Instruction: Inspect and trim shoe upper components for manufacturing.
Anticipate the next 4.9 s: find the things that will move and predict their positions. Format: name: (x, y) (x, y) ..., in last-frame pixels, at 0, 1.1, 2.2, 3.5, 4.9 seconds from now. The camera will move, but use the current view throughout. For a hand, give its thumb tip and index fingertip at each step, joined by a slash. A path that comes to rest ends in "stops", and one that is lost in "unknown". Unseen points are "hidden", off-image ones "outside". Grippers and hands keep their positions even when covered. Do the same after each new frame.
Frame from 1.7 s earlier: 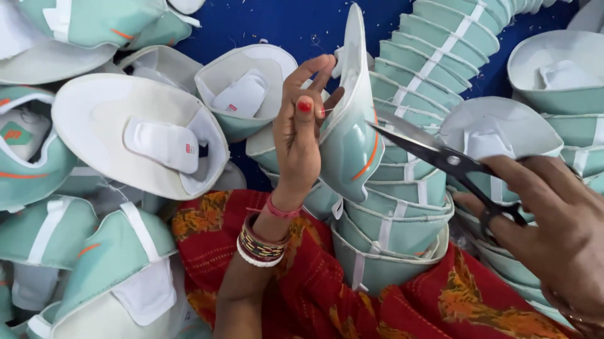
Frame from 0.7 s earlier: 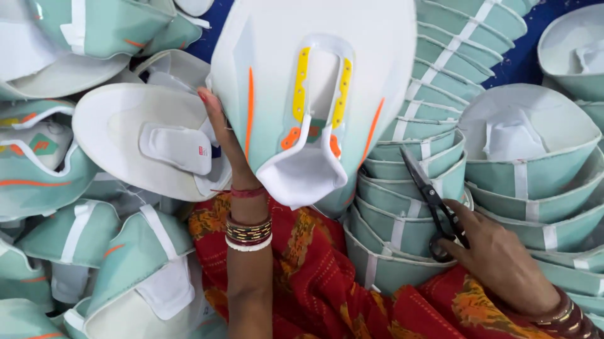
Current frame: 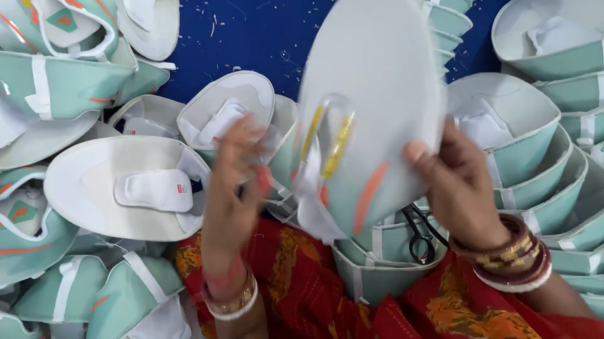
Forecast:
mint and white shoe upper: (368, 118) (350, 182) (334, 188) hidden (485, 116)
mint and white shoe upper: (127, 188) (127, 188) (127, 188) hidden (380, 176)
left hand: (278, 172)/(254, 123) (289, 160)/(294, 137) (310, 155)/(272, 133) unknown
right hand: (397, 160)/(384, 129) (408, 164)/(401, 110) (392, 165)/(400, 116) unknown

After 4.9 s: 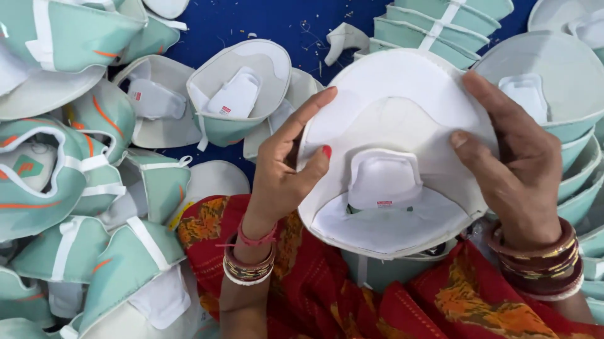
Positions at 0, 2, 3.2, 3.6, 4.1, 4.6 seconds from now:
mint and white shoe upper: (396, 155) (364, 104) (267, 77) (367, 111) (358, 145) (360, 159)
left hand: (324, 154)/(326, 101) (260, 97)/(265, 69) (230, 113)/(230, 84) (316, 142)/(304, 96) (328, 138)/(310, 100) (342, 159)/(329, 117)
right hand: (455, 139)/(470, 85) (538, 85)/(581, 33) (347, 70)/(323, 52) (423, 121)/(429, 93) (405, 152)/(409, 121) (397, 156)/(397, 130)

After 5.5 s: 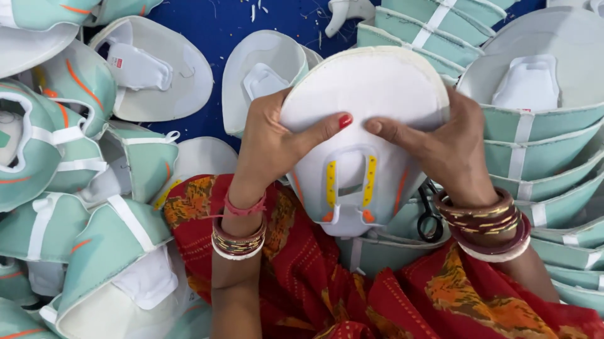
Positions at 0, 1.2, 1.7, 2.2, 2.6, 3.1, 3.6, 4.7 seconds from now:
mint and white shoe upper: (361, 139) (346, 148) (342, 150) (352, 141) (360, 137) (362, 136) (358, 143) (386, 106)
left hand: (342, 128)/(338, 105) (334, 123)/(333, 106) (332, 154)/(326, 97) (311, 145)/(319, 105) (331, 128)/(323, 109) (318, 99)/(308, 123) (311, 102)/(330, 102) (272, 95)/(270, 64)
right hand: (374, 130)/(407, 81) (363, 122)/(382, 91) (362, 140)/(401, 79) (390, 129)/(403, 88) (385, 129)/(410, 80) (393, 118)/(412, 75) (331, 164)/(356, 93) (452, 102)/(436, 89)

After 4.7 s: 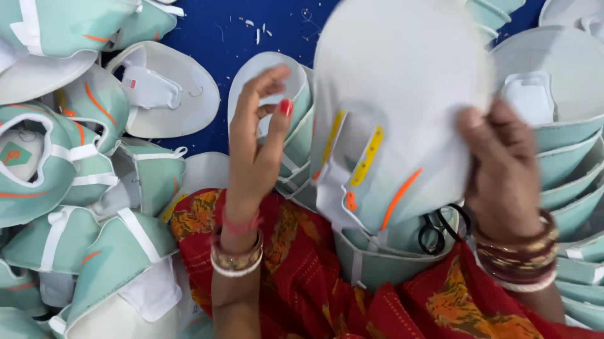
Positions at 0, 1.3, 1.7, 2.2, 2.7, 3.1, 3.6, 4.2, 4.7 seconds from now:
mint and white shoe upper: (396, 118) (383, 95) (388, 114) (359, 167) (257, 76) (289, 79) (299, 108) (332, 105) (332, 105)
mint and white shoe upper: (61, 25) (61, 25) (61, 25) (61, 25) (61, 25) (61, 25) outside hidden hidden
left hand: (286, 107)/(284, 76) (297, 105)/(335, 85) (308, 114)/(285, 58) (282, 141)/(272, 88) (144, 82)/(129, 41) (211, 97)/(199, 85) (146, 30)/(148, 28) (276, 160)/(225, 124) (271, 277)/(257, 200)
right hand: (462, 115)/(446, 102) (471, 128)/(524, 77) (469, 128)/(505, 75) (420, 121)/(421, 52) (326, 175)/(304, 155) (300, 103)/(298, 99) (294, 142)/(301, 138) (262, 64)/(256, 32) (436, 177)/(422, 138)

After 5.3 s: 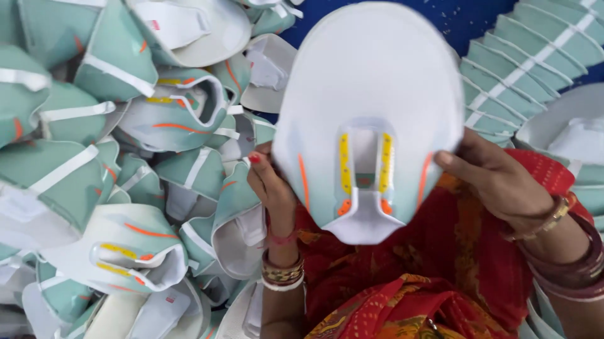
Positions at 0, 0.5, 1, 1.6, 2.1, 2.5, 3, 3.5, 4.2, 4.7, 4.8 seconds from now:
black-handled scissors: hidden hidden hidden hidden (452, 187) (441, 164) (435, 145) (540, 160) (463, 103) (469, 136) (465, 139)
mint and white shoe upper: (368, 122) (426, 90) (504, 90) (574, 77) hidden hidden (493, 60) (480, 66) (466, 70) hidden hidden
left hand: (257, 152)/(282, 146) (260, 136)/(266, 166) (347, 127)/(347, 131) (409, 90)/(405, 100) (378, 45)/(380, 72) (394, 28)/(382, 56) (364, 43)/(370, 62) (375, 42)/(377, 60) (398, 46)/(398, 55) (280, 52)/(306, 65) (271, 71)/(299, 80)
right hand: (436, 161)/(424, 134) (493, 107)/(477, 82) (509, 112)/(492, 102) (532, 127)/(507, 116) (468, 221)/(478, 191) (463, 228)/(467, 201) (487, 211)/(487, 188) (518, 197)/(537, 169) (468, 139)/(484, 109) (468, 161)/(479, 141) (471, 158)/(475, 141)

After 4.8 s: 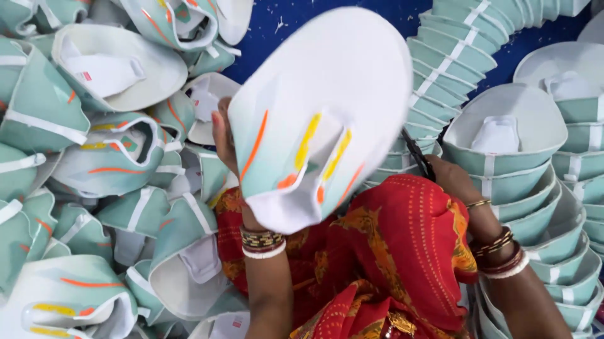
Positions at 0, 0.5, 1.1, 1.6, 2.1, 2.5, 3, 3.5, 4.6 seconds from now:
black-handled scissors: (417, 153) (412, 147) (400, 154) (364, 174) stops
mint and white shoe upper: (319, 121) (293, 143) (282, 121) (291, 151) (295, 189) (300, 193) (308, 190) (293, 171) (256, 110)
mint and white shoe upper: (109, 155) (109, 155) (109, 155) (109, 155) (109, 155) (109, 155) (109, 155) (109, 155) (213, 87)
left hand: (214, 116)/(244, 121) (216, 138)/(244, 129) (225, 150)/(231, 134) (261, 176)/(272, 159) (262, 188)/(264, 169) (257, 176)/(258, 165) (270, 182)/(244, 154) (247, 164)/(233, 142) (221, 182)/(229, 154)
right hand: (425, 170)/(426, 154) (427, 163)/(428, 143) (368, 139)/(345, 124) (306, 244)/(292, 223) (371, 151)/(354, 102) (364, 153)/(358, 108) (365, 159)/(370, 127) (326, 258)/(314, 230) (250, 54)/(238, 74)

